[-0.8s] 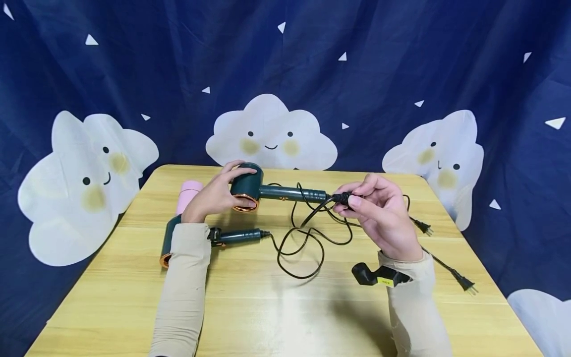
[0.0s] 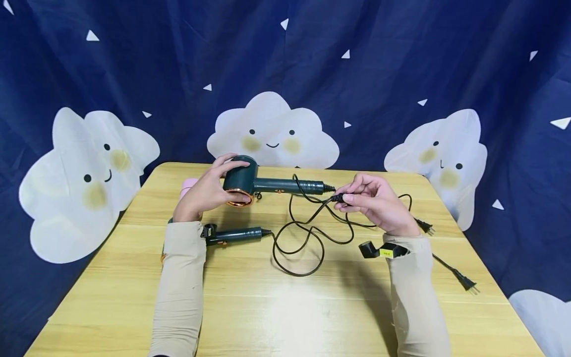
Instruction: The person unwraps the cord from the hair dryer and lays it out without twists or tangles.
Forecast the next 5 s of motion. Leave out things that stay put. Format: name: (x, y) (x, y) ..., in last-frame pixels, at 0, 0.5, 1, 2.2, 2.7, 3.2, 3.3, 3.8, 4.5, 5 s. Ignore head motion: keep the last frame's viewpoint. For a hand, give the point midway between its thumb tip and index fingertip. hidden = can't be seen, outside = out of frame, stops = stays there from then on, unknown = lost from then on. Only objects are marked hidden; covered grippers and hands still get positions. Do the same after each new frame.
dark green hair dryer: (252, 183) (251, 183) (255, 184) (266, 194) (265, 195) (258, 193) (256, 192) (248, 190) (236, 184) (231, 181)
black power cord with plug: (341, 198) (340, 206) (331, 207) (324, 196) (330, 185) (340, 176) (341, 175) (342, 176) (342, 185) (345, 191)
left hand: (247, 183) (247, 183) (249, 184) (262, 194) (262, 194) (255, 192) (252, 191) (244, 188) (229, 182) (223, 181)
right hand: (347, 198) (346, 205) (337, 207) (323, 195) (334, 183) (346, 175) (347, 174) (349, 176) (348, 184) (352, 190)

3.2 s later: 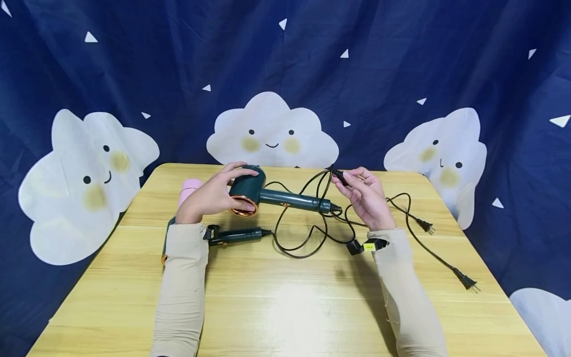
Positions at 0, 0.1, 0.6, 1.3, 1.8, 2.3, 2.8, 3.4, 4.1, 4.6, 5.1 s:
dark green hair dryer: (258, 193) (255, 192) (247, 190) (235, 185) (231, 182) (225, 181) (218, 177) (212, 174) (215, 162) (225, 164) (223, 172)
black power cord with plug: (339, 176) (340, 175) (342, 176) (341, 184) (345, 190) (365, 196) (379, 197) (448, 169) (459, 167) (438, 189) (438, 227)
left hand: (254, 192) (252, 191) (243, 188) (228, 183) (223, 181) (218, 181) (209, 177) (200, 173) (209, 159) (218, 162) (218, 167)
right hand: (345, 174) (346, 173) (348, 175) (348, 183) (351, 189) (371, 196) (384, 196) (444, 157) (467, 155) (434, 173) (424, 218)

